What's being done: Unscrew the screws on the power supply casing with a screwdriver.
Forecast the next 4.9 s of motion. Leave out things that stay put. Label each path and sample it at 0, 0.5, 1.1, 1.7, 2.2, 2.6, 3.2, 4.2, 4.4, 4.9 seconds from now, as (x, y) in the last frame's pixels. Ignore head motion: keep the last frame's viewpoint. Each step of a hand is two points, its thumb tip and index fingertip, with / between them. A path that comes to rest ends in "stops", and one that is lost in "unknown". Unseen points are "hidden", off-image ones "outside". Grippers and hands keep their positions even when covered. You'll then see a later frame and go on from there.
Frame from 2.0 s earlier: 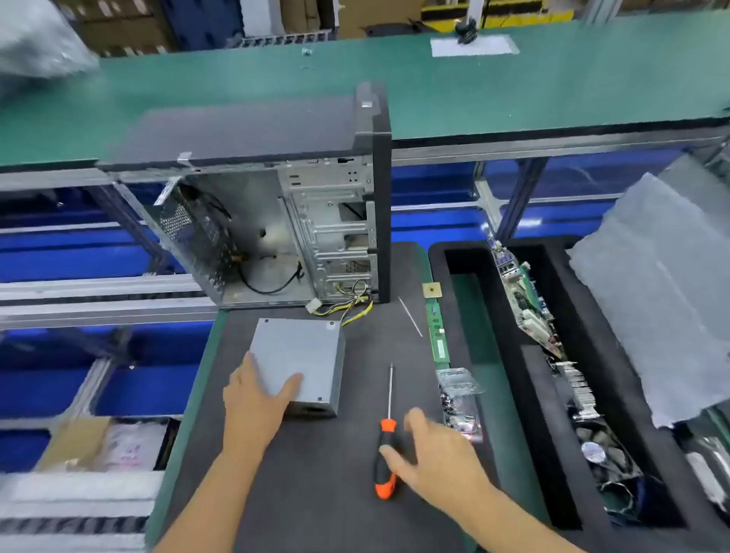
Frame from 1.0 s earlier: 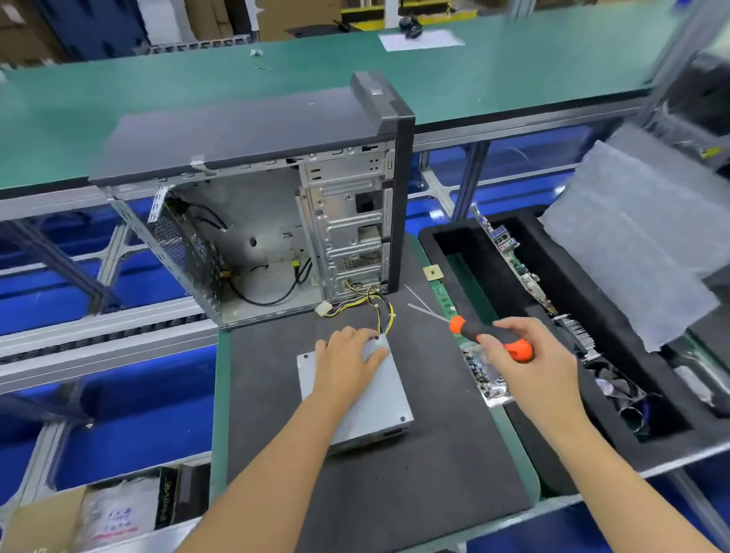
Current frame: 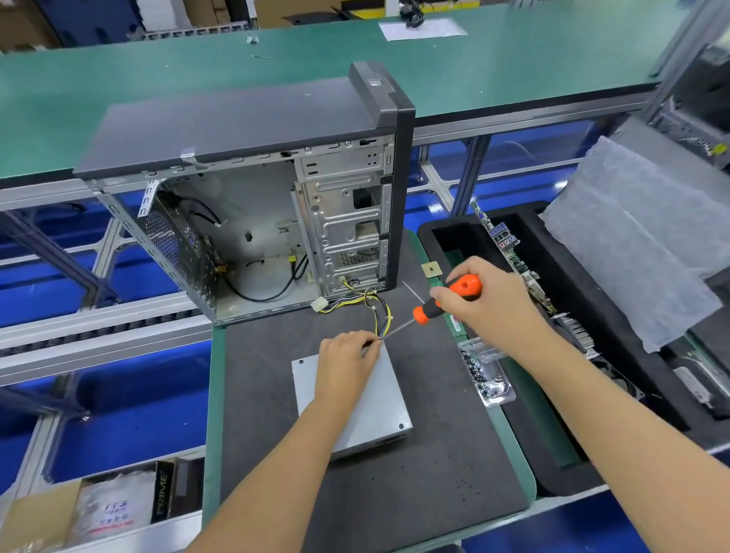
orange and black screwdriver: (424, 312) (401, 305) (390, 302) (387, 302) (367, 305) (376, 305) (384, 300) (388, 299) (379, 300) (379, 300)
left hand: (376, 343)/(376, 346) (373, 341)/(373, 344) (370, 342)/(370, 347) (370, 344)/(371, 348) (372, 342)/(370, 345) (373, 342)/(371, 343) (374, 341)/(371, 343) (376, 340)/(371, 344) (376, 341)/(369, 345) (385, 350)/(361, 341)
right hand: (433, 290)/(451, 287) (396, 280)/(414, 269) (377, 278)/(396, 261) (372, 279)/(393, 264) (331, 289)/(371, 263) (350, 298)/(373, 275) (357, 273)/(380, 259) (354, 278)/(401, 246) (372, 288)/(375, 260) (370, 286)/(372, 259)

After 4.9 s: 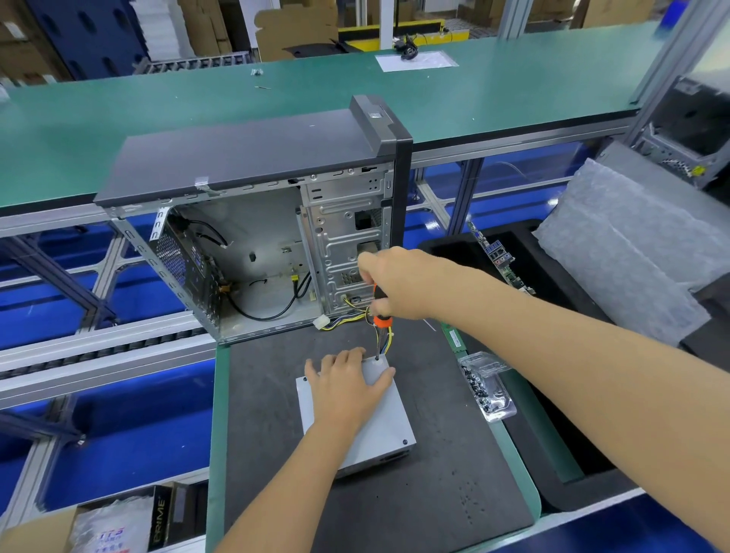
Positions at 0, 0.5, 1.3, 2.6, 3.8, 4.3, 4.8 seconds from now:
right hand: (373, 304)/(374, 278) (365, 299)/(371, 277) (372, 297)/(376, 277) (371, 305)/(370, 279) (377, 320)/(375, 285) (364, 325)/(358, 293) (352, 304)/(381, 275)

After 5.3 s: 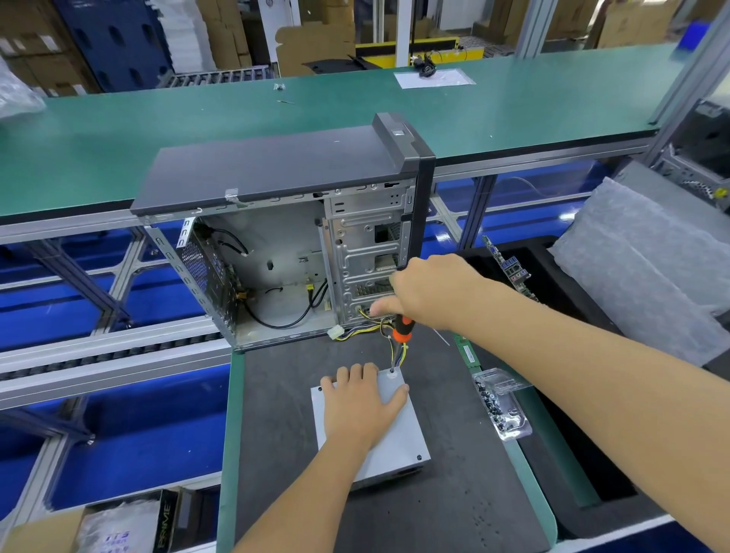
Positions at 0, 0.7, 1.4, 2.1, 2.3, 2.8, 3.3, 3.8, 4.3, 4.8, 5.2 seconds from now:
orange and black screwdriver: (401, 332) (400, 332) (408, 335) (402, 334) (406, 333) (400, 335) (406, 332) (405, 333) (408, 336) (433, 304) (447, 305)
left hand: (402, 382)/(370, 375) (401, 384)/(370, 375) (401, 383)/(370, 374) (402, 383)/(370, 375) (402, 383)/(370, 374) (402, 383)/(371, 375) (401, 383)/(370, 374) (401, 382)/(371, 372) (393, 376)/(388, 366) (394, 377)/(398, 376) (450, 400)/(445, 386)
right hand: (385, 306)/(392, 290) (368, 315)/(402, 288) (386, 325)/(398, 290) (392, 329)/(394, 297) (385, 303)/(407, 284) (394, 335)/(384, 298) (387, 310)/(397, 291) (399, 316)/(403, 303) (409, 320)/(402, 317) (435, 290)/(435, 285) (450, 291)/(452, 284)

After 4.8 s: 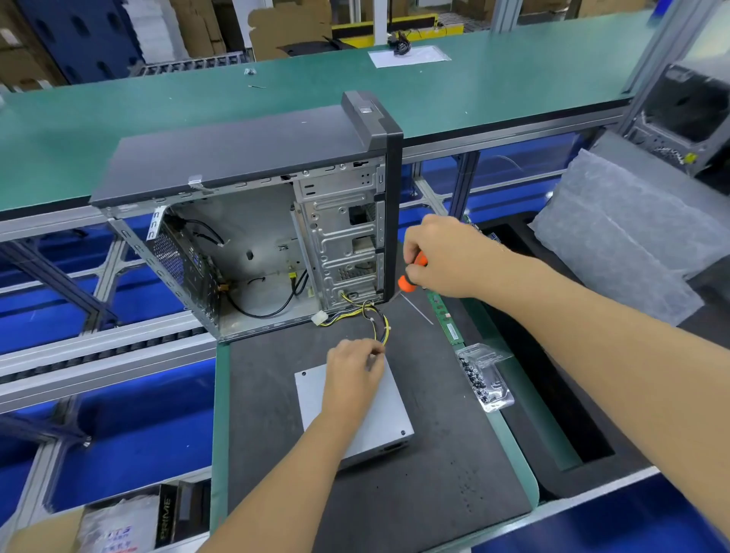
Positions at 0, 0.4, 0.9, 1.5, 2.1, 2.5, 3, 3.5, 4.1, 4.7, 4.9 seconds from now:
orange and black screwdriver: (407, 282) (422, 283) (374, 304) (334, 332) (277, 341) (287, 337) (288, 338) (286, 338) (292, 335) stops
left hand: (377, 357)/(381, 356) (433, 376)/(429, 364) (303, 365)/(306, 352) (303, 377)/(307, 367) (307, 376)/(306, 370) (309, 376)/(308, 371) (309, 377)/(306, 371) (317, 388)/(308, 372) stops
right hand: (409, 268)/(409, 263) (424, 268)/(426, 261) (375, 277)/(394, 272) (331, 305)/(349, 300) (222, 325)/(277, 301) (247, 335)/(286, 300) (262, 307)/(270, 296) (271, 323)/(285, 300) (289, 323)/(283, 299) (276, 334)/(275, 312) (258, 312)/(286, 293)

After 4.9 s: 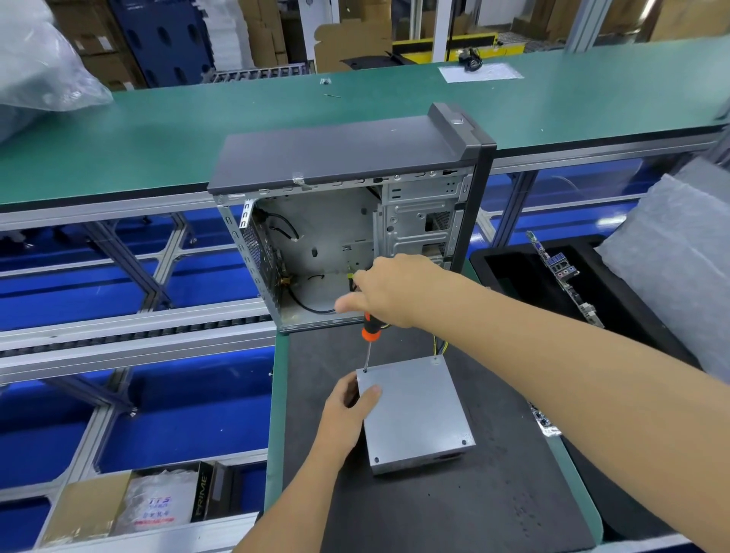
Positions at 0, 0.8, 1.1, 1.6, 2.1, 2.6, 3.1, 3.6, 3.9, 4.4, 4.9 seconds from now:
right hand: (343, 304)/(366, 289) (347, 302)/(366, 281) (334, 323)/(368, 294) (347, 304)/(367, 282) (348, 318)/(328, 291) (352, 330)/(354, 297) (346, 324)/(361, 291) (341, 312)/(369, 289) (353, 325)/(354, 301) (331, 320)/(364, 291) (333, 314)/(365, 292)

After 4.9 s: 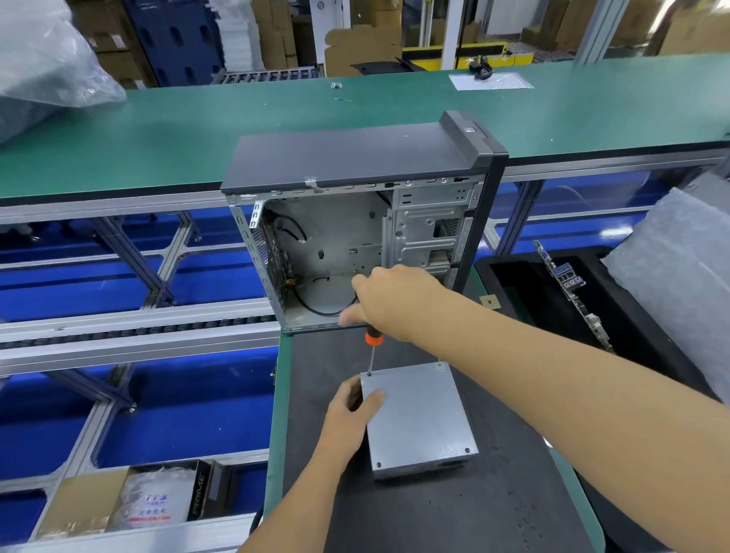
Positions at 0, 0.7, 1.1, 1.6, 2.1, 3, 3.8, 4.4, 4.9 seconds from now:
right hand: (340, 317)/(373, 296) (350, 338)/(373, 296) (354, 339)/(363, 302) (361, 335)/(385, 294) (347, 328)/(373, 298) (361, 314)/(384, 289) (373, 352)/(374, 314) (363, 315)/(368, 302) (378, 323)/(387, 305)

